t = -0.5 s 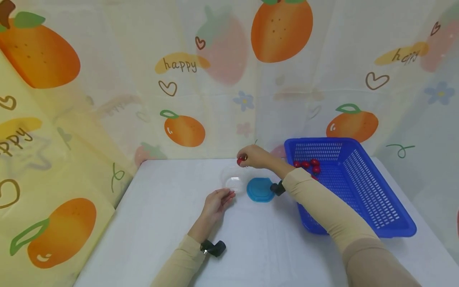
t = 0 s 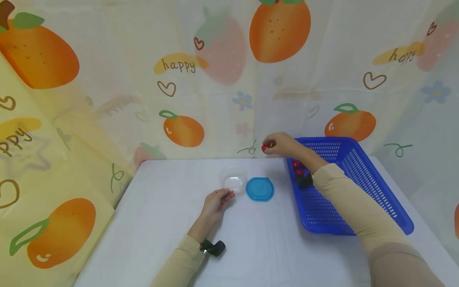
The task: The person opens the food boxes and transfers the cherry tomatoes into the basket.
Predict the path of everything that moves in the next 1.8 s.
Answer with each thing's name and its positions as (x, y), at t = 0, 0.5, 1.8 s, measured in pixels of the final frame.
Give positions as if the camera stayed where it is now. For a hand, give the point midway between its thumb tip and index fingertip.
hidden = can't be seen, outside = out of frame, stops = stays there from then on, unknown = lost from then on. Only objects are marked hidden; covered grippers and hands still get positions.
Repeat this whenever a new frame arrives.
red cherry tomato: (265, 147) (302, 150) (321, 176)
right hand: (260, 149) (295, 151) (315, 174)

